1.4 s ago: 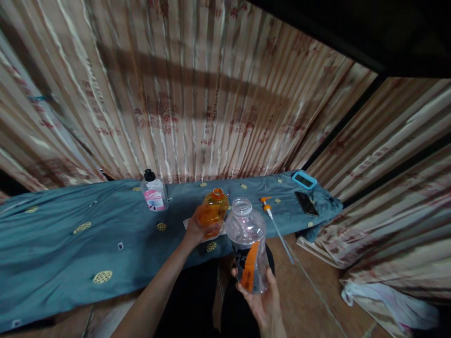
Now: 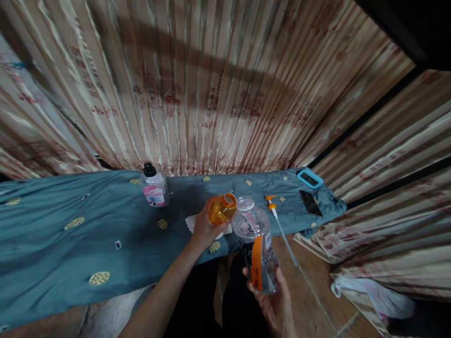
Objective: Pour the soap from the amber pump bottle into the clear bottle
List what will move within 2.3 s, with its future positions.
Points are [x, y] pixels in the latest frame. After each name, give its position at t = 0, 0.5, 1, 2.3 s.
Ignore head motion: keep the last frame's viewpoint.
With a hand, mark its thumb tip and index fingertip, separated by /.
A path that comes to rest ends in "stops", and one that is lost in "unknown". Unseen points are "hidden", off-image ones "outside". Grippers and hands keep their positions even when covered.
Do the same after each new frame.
large clear bottle with orange label: [256, 247] [261, 250] [263, 254] [265, 253]
right hand: [276, 268]/[261, 261] [284, 276]/[272, 269] [290, 294]/[275, 277] [291, 307]/[284, 275]

